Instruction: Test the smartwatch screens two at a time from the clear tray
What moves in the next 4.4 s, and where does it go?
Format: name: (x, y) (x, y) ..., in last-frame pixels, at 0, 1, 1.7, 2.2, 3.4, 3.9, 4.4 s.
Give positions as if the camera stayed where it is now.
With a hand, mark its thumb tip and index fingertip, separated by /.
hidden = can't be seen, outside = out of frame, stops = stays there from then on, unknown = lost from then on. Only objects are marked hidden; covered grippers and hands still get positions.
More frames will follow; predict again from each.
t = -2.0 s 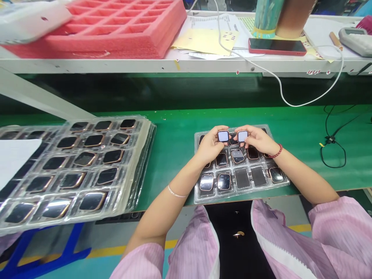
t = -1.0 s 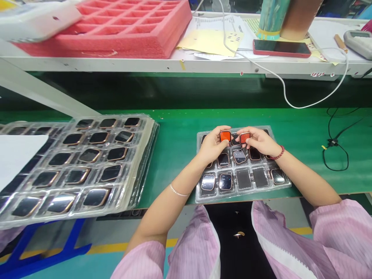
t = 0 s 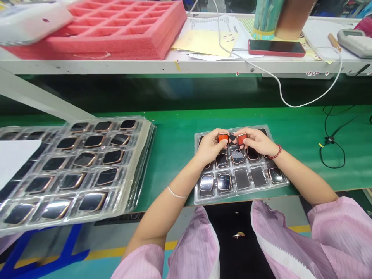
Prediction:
left hand: (231, 141)/(229, 134) (226, 135)/(231, 134) (229, 139)/(231, 129) (232, 140)/(231, 135) (228, 143)/(230, 131) stops

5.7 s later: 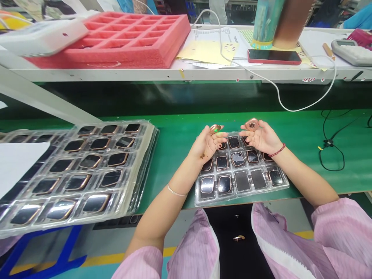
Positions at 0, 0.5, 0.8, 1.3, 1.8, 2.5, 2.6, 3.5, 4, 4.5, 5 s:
rose-gold square smartwatch: (216, 129) (223, 135) (226, 137) (226, 139) (227, 141) (227, 141) (228, 141) (226, 141) (227, 141) (244, 180) (220, 163)
rose-gold square smartwatch: (252, 126) (247, 132) (246, 135) (246, 138) (246, 139) (246, 140) (246, 140) (244, 140) (245, 140) (246, 139) (251, 148)
left hand: (211, 122)/(223, 127) (228, 140)/(226, 130) (231, 146)/(230, 130) (230, 146)/(231, 133) (230, 146)/(231, 135) (230, 147)/(232, 136) (229, 147)/(232, 136) (230, 147)/(232, 135) (228, 149)/(231, 134) (237, 202)/(254, 171) (223, 183)/(233, 150)
right hand: (255, 119)/(243, 128) (246, 139)/(242, 128) (241, 144)/(240, 131) (240, 146)/(239, 136) (241, 145)/(239, 138) (241, 146)/(239, 139) (241, 146)/(239, 139) (242, 146)/(238, 139) (243, 148)/(238, 139) (242, 146)/(239, 139) (256, 141)/(241, 142)

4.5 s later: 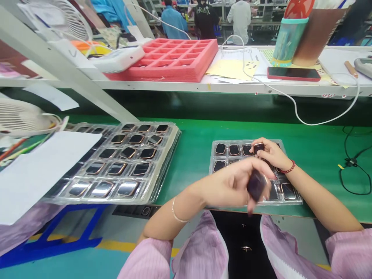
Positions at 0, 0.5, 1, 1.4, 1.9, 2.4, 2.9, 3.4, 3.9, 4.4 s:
rose-gold square smartwatch: (257, 185) (237, 166) (240, 148) (240, 149) (240, 150) (241, 148) (242, 150) (217, 174) (238, 145) (241, 150)
rose-gold square smartwatch: (259, 148) (265, 156) (258, 161) (255, 165) (271, 251) (261, 143) (259, 149) (306, 166) (276, 152) (260, 145)
left hand: (249, 205)/(267, 178) (238, 185)/(250, 156) (243, 157)/(246, 143) (243, 157)/(245, 143) (242, 158)/(245, 143) (246, 155)/(245, 144) (244, 154)/(246, 146) (230, 181)/(239, 150) (237, 156)/(240, 136) (245, 149)/(246, 145)
right hand: (255, 154)/(252, 147) (271, 150)/(256, 150) (260, 154)/(247, 155) (258, 157)/(248, 157) unknown

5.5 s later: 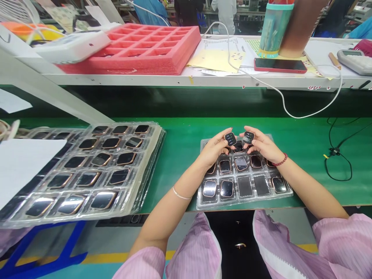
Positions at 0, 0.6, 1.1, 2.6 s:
left hand: (231, 141)/(233, 130) (234, 145)/(235, 134) (235, 146)/(235, 135) (234, 148)/(234, 145)
right hand: (248, 142)/(243, 129) (247, 146)/(241, 135) (247, 147)/(241, 136) (247, 147)/(245, 143)

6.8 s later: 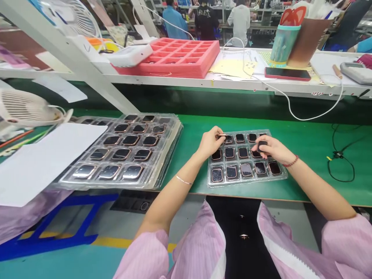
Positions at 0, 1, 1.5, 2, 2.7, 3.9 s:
rose-gold square smartwatch: (220, 139) (234, 137) (233, 136) (233, 138) stops
rose-gold square smartwatch: (263, 145) (248, 135) (247, 136) (249, 140) stops
left hand: (225, 138)/(224, 135) (234, 138)/(238, 130) (235, 135)/(237, 130) (234, 138)/(237, 134) (236, 141)/(237, 135) (237, 140)/(238, 138)
right hand: (257, 146)/(257, 142) (250, 135)/(243, 131) (248, 136)/(243, 131) (247, 137)/(243, 138) (244, 140)/(243, 138) (245, 137)/(243, 139)

